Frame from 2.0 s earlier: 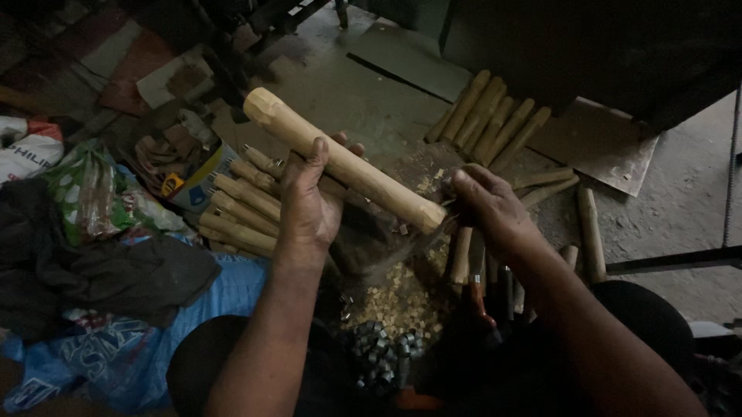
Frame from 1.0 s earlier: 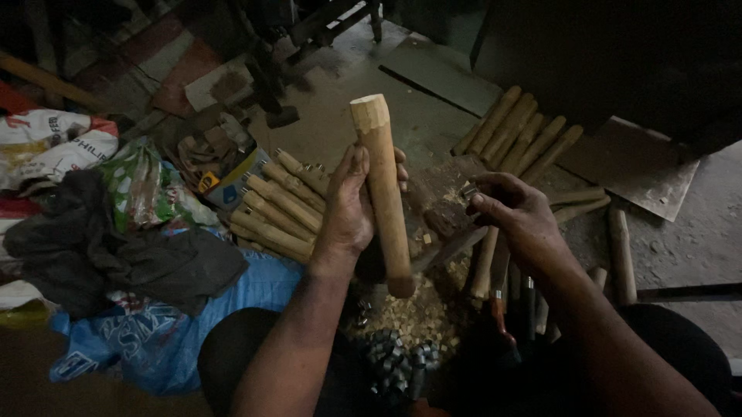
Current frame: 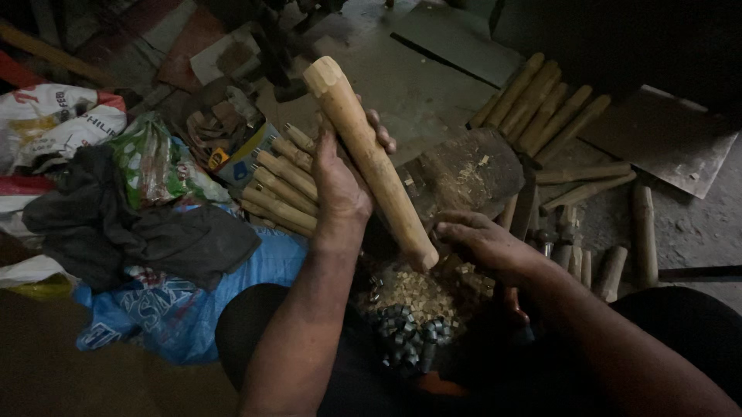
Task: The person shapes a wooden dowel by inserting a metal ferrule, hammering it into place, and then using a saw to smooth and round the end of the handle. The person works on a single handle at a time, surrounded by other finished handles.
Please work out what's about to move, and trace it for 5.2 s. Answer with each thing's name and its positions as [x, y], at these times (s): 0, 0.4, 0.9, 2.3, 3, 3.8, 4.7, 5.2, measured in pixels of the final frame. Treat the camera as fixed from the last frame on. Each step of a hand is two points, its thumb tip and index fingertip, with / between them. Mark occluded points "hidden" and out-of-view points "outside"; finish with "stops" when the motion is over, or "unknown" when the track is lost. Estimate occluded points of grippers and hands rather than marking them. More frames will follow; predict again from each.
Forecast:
wooden dowel handle: [373, 164] [376, 165] [380, 164] [416, 140] [415, 139] [387, 135] [414, 168] [438, 181]
metal ferrule ring: [441, 235] [438, 242] [439, 243] [452, 224] [455, 227] [457, 229] [494, 155] [458, 164]
left hand: [316, 116]/[356, 99] [317, 115]/[359, 105] [326, 115]/[370, 107] [397, 130]/[414, 111] [419, 147]/[413, 115] [356, 120]/[379, 97] [440, 164]/[426, 136] [471, 195]/[457, 146]
right hand: [444, 224]/[443, 218] [441, 226]/[426, 231] [428, 263]/[418, 234] [431, 246]/[435, 211] [432, 244]/[438, 209] [425, 252]/[434, 212] [491, 167]/[500, 131] [457, 189]/[465, 129]

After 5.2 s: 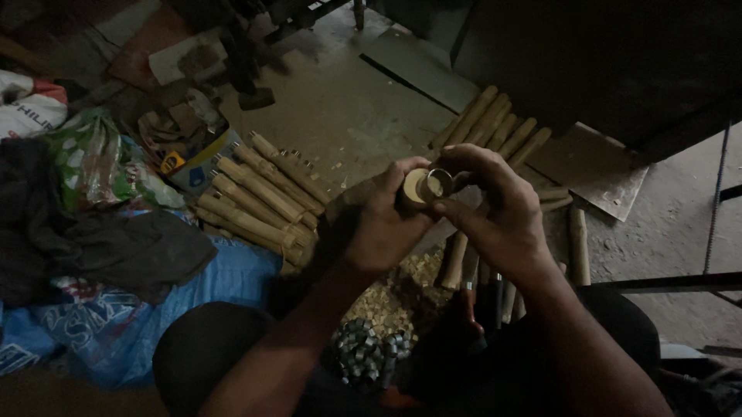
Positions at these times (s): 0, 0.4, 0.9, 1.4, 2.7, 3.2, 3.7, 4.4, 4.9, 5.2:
wooden dowel handle: [414, 197] [419, 201] [427, 198] [432, 198] [423, 193] [398, 181] [365, 175] [438, 202] [409, 229] [365, 197]
metal ferrule ring: [438, 183] [439, 183] [440, 181] [446, 181] [440, 170] [484, 166] [460, 208] [464, 205] [466, 202] [420, 233]
left hand: [444, 213]/[434, 166] [446, 213]/[436, 162] [442, 213]/[436, 156] [443, 217]/[433, 156] [435, 208]/[418, 158] [405, 180]/[392, 159] [311, 150]/[333, 145] [413, 215]/[411, 185] [398, 182]/[405, 169] [332, 142]/[366, 141]
right hand: [434, 206]/[447, 151] [435, 205]/[447, 153] [432, 204]/[449, 157] [437, 205]/[452, 159] [443, 189]/[440, 166] [497, 165]/[490, 143] [442, 229]/[446, 180] [449, 212]/[447, 178] [458, 205]/[450, 181] [426, 232]/[416, 220]

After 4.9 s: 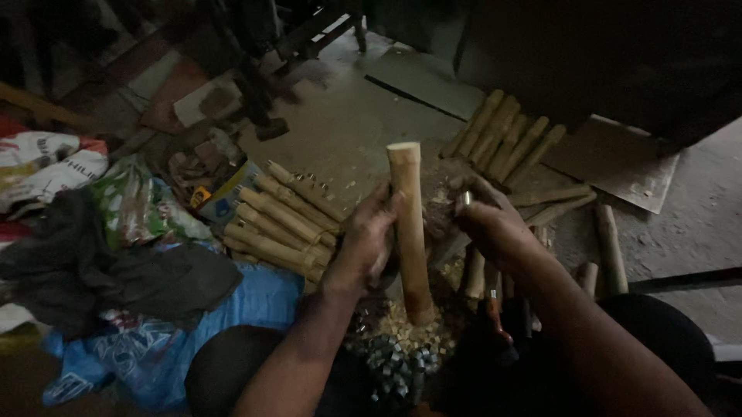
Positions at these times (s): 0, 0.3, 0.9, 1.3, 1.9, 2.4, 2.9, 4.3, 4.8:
wooden dowel handle: [410, 234] [362, 208] [360, 199] [365, 197] [366, 196] [366, 195] [366, 195] [361, 197] [384, 206]
metal ferrule ring: [465, 202] [426, 237] [404, 264] [407, 260] [408, 259] [408, 258] [409, 258] [424, 235] [449, 183]
left hand: [393, 190]/[402, 176] [325, 160]/[356, 155] [317, 152]/[341, 141] [325, 156]/[341, 137] [328, 157]/[342, 139] [330, 154]/[342, 134] [330, 156]/[341, 134] [359, 173]/[354, 144] [400, 199]/[391, 165]
right hand: [455, 205]/[448, 183] [429, 235]/[422, 224] [389, 283]/[388, 250] [390, 284]/[395, 245] [391, 281]/[398, 244] [392, 286]/[393, 245] [391, 285]/[395, 245] [412, 243]/[409, 232] [445, 193]/[454, 158]

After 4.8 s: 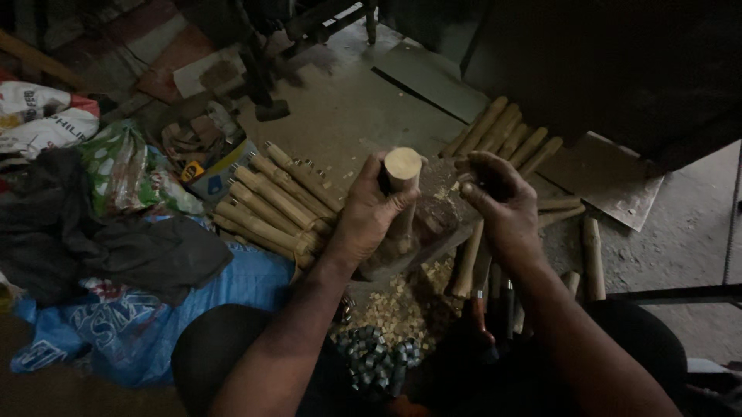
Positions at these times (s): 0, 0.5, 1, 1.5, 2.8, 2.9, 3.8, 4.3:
wooden dowel handle: [402, 195] [413, 195] [426, 199] [432, 200] [437, 213] [433, 210] [423, 188] [415, 187]
metal ferrule ring: [466, 180] [479, 171] [453, 183] [448, 186] [460, 162] [465, 158] [438, 173] [419, 171]
left hand: [420, 189]/[414, 154] [430, 199]/[421, 153] [440, 217]/[438, 170] [443, 217]/[444, 168] [407, 203]/[427, 216] [417, 220]/[409, 210] [431, 197]/[423, 155] [417, 205]/[409, 154]
right hand: [462, 189]/[473, 156] [473, 189]/[483, 153] [451, 204]/[462, 154] [449, 206]/[453, 162] [458, 171]/[462, 151] [459, 160]/[463, 141] [434, 195]/[443, 146] [440, 197]/[450, 136]

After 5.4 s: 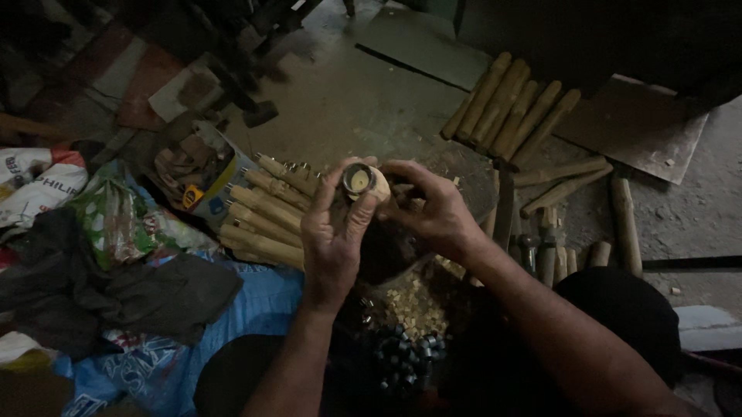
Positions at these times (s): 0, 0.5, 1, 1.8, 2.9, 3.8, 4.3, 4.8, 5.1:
wooden dowel handle: [378, 193] [376, 190] [378, 192] [382, 189] [382, 162] [388, 181] [385, 177] [398, 181] [407, 190]
metal ferrule ring: [358, 178] [355, 174] [363, 175] [372, 168] [359, 134] [393, 160] [394, 154] [407, 162] [407, 174]
ball-peen hammer: [527, 255] [527, 255] [527, 255] [527, 255] [534, 252] [517, 128] outside [560, 122] [546, 234]
left hand: [369, 196]/[360, 159] [368, 190]/[360, 156] [379, 195]/[365, 156] [389, 192]/[372, 148] [376, 148]/[368, 127] [404, 176]/[395, 148] [402, 176]/[397, 148] [414, 186]/[412, 150] [423, 191]/[406, 149]
right hand: [380, 215]/[383, 168] [384, 216]/[385, 175] [387, 214]/[385, 174] [394, 207]/[391, 176] [523, 246]/[539, 248] [512, 186]/[519, 167] [546, 112]/[553, 93] [543, 205]/[554, 175] [543, 286]/[548, 260]

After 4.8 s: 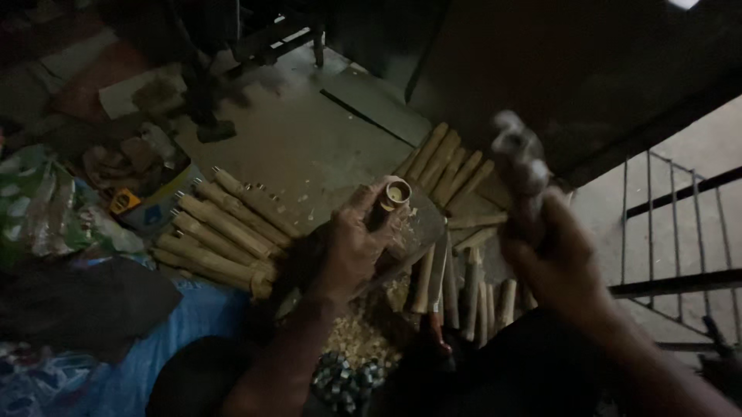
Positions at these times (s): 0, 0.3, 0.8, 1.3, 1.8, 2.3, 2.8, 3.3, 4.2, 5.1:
wooden dowel handle: [386, 208] [395, 217] [393, 219] [380, 208] [380, 217] [398, 214] [399, 216] [388, 225] [380, 213] [378, 215]
metal ferrule ring: [397, 192] [397, 203] [402, 205] [386, 190] [386, 204] [395, 200] [405, 201] [401, 210] [386, 200] [387, 198]
ball-peen hammer: [524, 180] [497, 269] [495, 217] [558, 164] [498, 274] [475, 297] [481, 289] [489, 285] [502, 278] [522, 162]
left hand: [401, 214]/[401, 183] [410, 220]/[399, 181] [409, 219]/[405, 193] [387, 221]/[384, 188] [397, 218]/[386, 182] [408, 215]/[408, 186] [414, 217]/[409, 189] [404, 225]/[400, 200] [400, 215]/[391, 178] [396, 216]/[389, 183]
right hand: [505, 243]/[516, 220] [492, 313]/[497, 291] [524, 272]/[506, 255] [532, 230]/[526, 224] [495, 309]/[490, 283] [473, 332]/[469, 317] [484, 324]/[478, 311] [555, 248]/[566, 253] [500, 311]/[494, 290] [488, 251]/[483, 241]

